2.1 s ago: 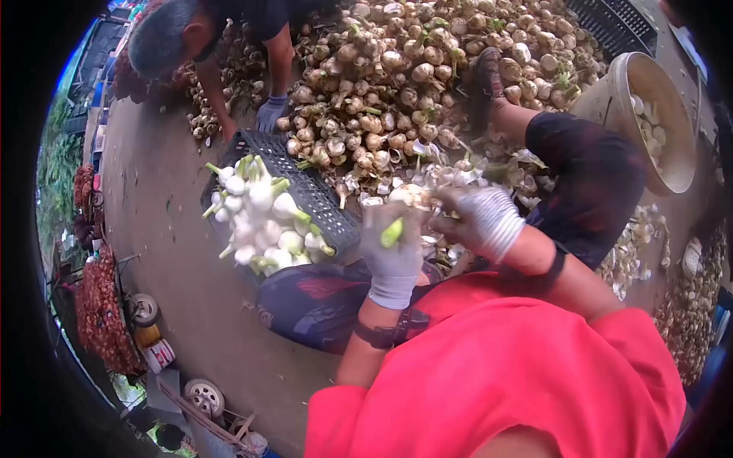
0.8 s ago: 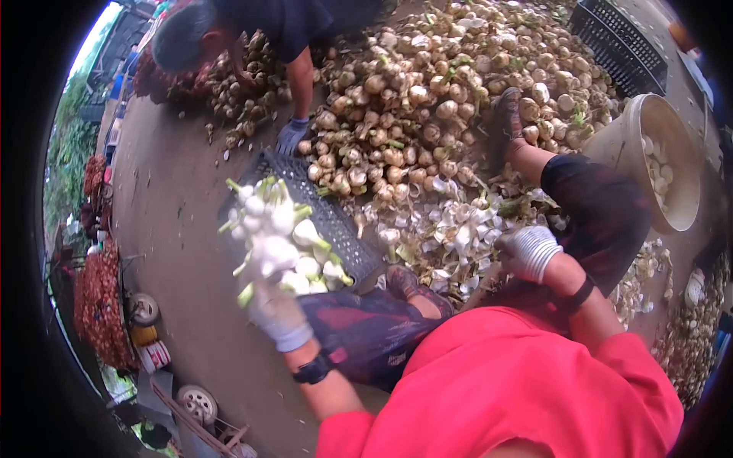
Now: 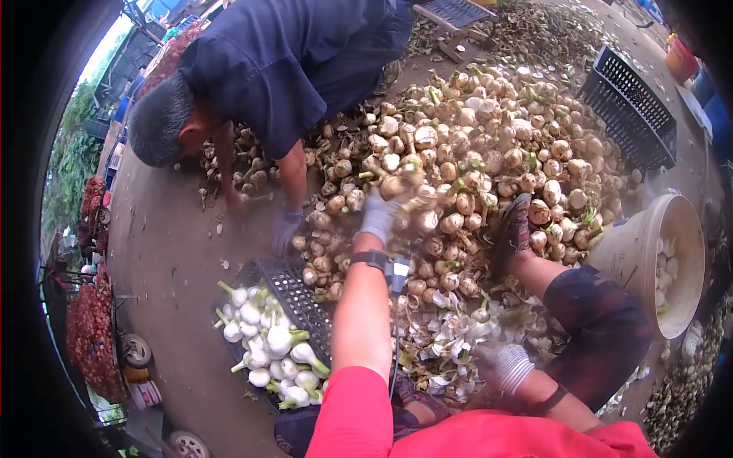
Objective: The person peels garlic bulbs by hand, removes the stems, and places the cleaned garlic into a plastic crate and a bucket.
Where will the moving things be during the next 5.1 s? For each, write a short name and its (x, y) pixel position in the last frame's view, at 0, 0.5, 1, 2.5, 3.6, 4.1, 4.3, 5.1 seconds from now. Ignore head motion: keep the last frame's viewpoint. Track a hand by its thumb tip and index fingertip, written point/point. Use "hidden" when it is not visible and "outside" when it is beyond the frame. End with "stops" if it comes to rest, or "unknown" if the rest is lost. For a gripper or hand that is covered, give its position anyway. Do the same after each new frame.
garlic bulb with green stem: (395, 185) (400, 182) (452, 345) (424, 384) (365, 380) (260, 375) stops
left hand: (411, 189)/(384, 182) (417, 185)/(383, 183) (458, 406)/(458, 392) (445, 445)/(434, 414) (318, 417)/(350, 402) (298, 311)/(282, 297) (323, 266)/(310, 254) (428, 391)/(404, 377)
right hand: (478, 367)/(474, 352) (499, 350)/(494, 333) (465, 385)/(469, 378) (479, 434)/(482, 408) (520, 406)/(511, 391) (475, 382)/(468, 371) (467, 375)/(458, 360) (435, 365)/(432, 370)

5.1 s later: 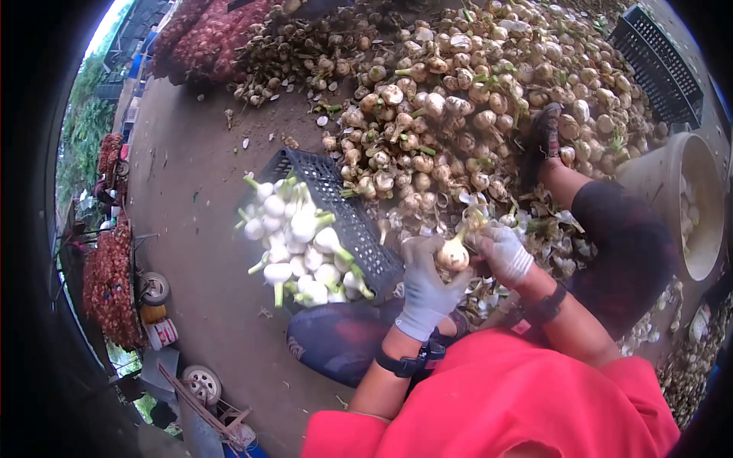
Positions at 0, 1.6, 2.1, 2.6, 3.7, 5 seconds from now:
garlic bulb with green stem: (454, 253) (471, 309) (477, 308) (470, 302) (364, 295) hidden
left hand: (461, 268)/(439, 240) (472, 300)/(463, 270) (500, 324)/(471, 292) (443, 300)/(433, 287) (324, 307)/(336, 285) (473, 292)/(454, 258)
right hand: (471, 236)/(466, 246) (518, 275)/(505, 250) (486, 291)/(471, 288) (494, 325)/(484, 323) (567, 302)/(566, 287) (492, 272)/(486, 281)

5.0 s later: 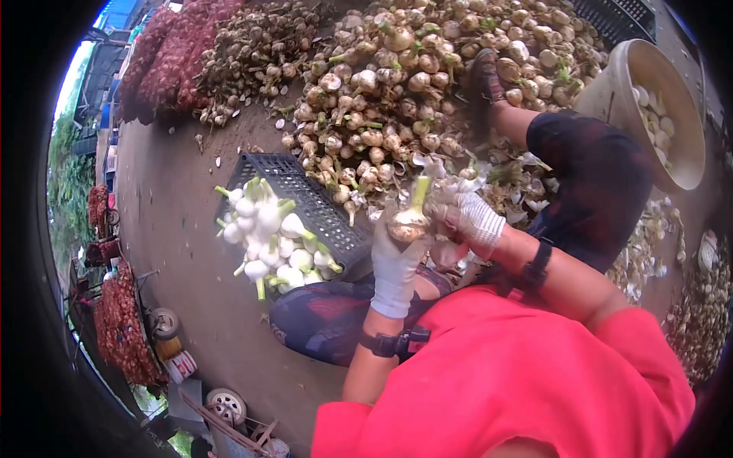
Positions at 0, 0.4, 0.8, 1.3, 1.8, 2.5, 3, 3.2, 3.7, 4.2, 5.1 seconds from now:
garlic bulb with thick stem: (409, 222) (431, 233) (425, 245) (423, 265) (266, 239) (353, 259) (249, 249) hidden hidden hidden hidden
garlic bulb with long leafy stem: hidden hidden hidden hidden hidden hidden hidden hidden (366, 188) (415, 271) (416, 282)
left hand: (422, 239)/(396, 209) (440, 247)/(420, 209) (435, 260)/(418, 224) (423, 231)/(417, 226) (246, 262)/(260, 241) (303, 254)/(321, 246) (230, 256)/(235, 249) (289, 203)/(266, 194) (366, 191)/(359, 191) (435, 281)/(402, 240) (434, 291)/(406, 252)
right hand: (428, 211)/(430, 224) (450, 213)/(446, 220) (447, 233)/(439, 235) (448, 260)/(439, 260) (513, 273)/(509, 272) (445, 287)/(426, 289) (492, 202)/(470, 184) (482, 205)/(465, 191) (427, 201)/(419, 172) (422, 242)/(417, 247) (431, 262)/(420, 260)

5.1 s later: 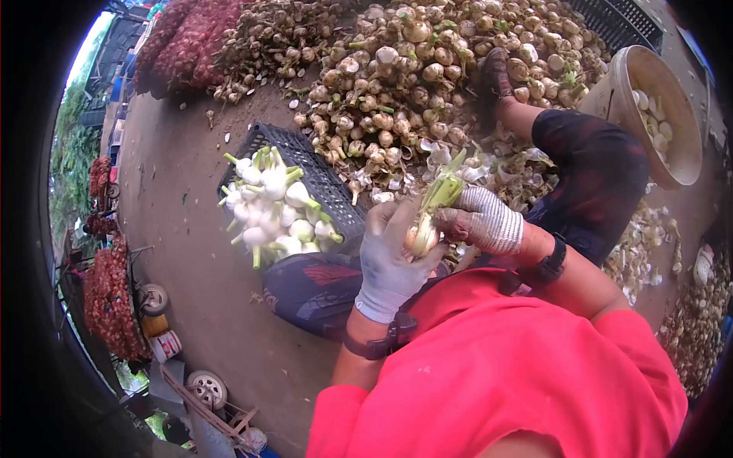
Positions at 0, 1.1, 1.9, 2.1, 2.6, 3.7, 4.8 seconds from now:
garlic bulb with long leafy stem: (421, 236) (415, 212) (374, 225) (383, 228) (425, 222) hidden hidden
left hand: (438, 249)/(415, 201) (392, 236)/(407, 192) (334, 209)/(355, 192) (332, 210)/(359, 192) (436, 218)/(427, 211) (342, 151)/(326, 137) (457, 226)/(442, 188)
right hand: (438, 215)/(426, 216) (506, 196)/(499, 169) (512, 193)/(505, 175) (516, 196)/(507, 173) (424, 234)/(431, 231) (482, 196)/(477, 192) (465, 193)/(449, 188)

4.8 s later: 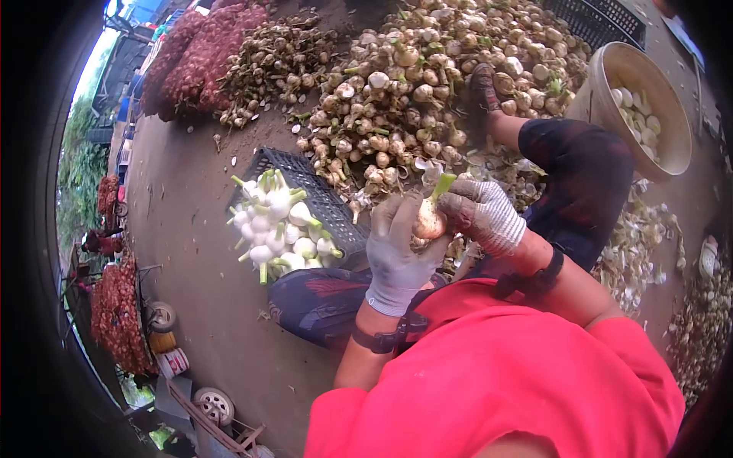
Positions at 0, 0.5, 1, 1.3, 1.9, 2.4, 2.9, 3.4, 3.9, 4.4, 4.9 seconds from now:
garlic bulb with green stem: (428, 220) (434, 231) (443, 203) (457, 212) (449, 203) (454, 216) (421, 147) hidden hidden hidden hidden
garlic bulb with green stem: hidden hidden hidden hidden hidden hidden hidden hidden (429, 177) (449, 205) (445, 196)
left hand: (438, 232)/(417, 197) (433, 247)/(431, 209) (433, 196)/(431, 191) (445, 203)/(448, 202) (439, 193)/(440, 193) (436, 216)/(440, 211) (393, 153)/(392, 140) (423, 158)/(422, 156) (439, 185)/(432, 168) (456, 218)/(445, 180) (440, 197)/(435, 184)
right hand: (441, 201)/(429, 198) (447, 217)/(441, 229) (466, 218)/(453, 217) (472, 200)/(478, 194) (457, 238)/(460, 228) (482, 179)/(485, 172) (543, 225)/(541, 222) (461, 181)/(464, 176) (451, 183)/(449, 151) (467, 195)/(459, 204) (462, 211)/(446, 214)

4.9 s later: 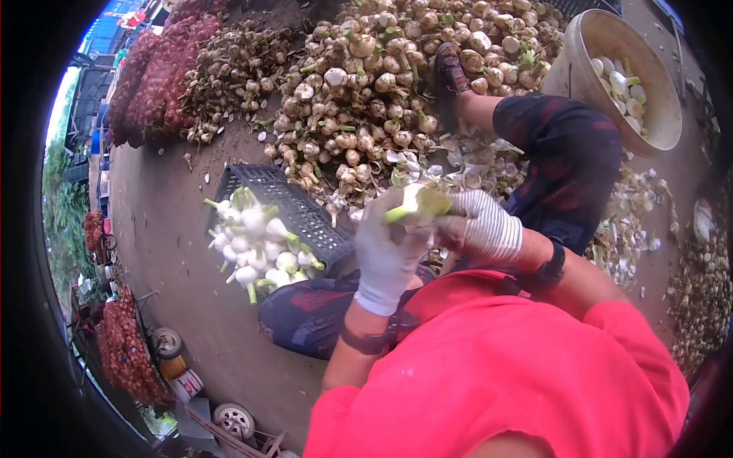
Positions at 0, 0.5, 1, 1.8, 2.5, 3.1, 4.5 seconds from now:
garlic bulb with green stem: (413, 208) (379, 212) (414, 203) outside hidden hidden hidden
round garlic bulb with short stem: hidden hidden hidden hidden (397, 172) (415, 218) (439, 239)
left hand: (409, 210)/(402, 195) (344, 213)/(353, 202) (405, 212)/(409, 202) (557, 33)/outside (413, 196)/(389, 155) (427, 233)/(403, 197) (425, 241)/(426, 231)
right hand: (433, 224)/(418, 228) (478, 234)/(476, 231) (434, 207)/(435, 194) (451, 149)/(435, 148) (414, 140)/(407, 132) (436, 198)/(434, 217) (445, 213)/(451, 205)

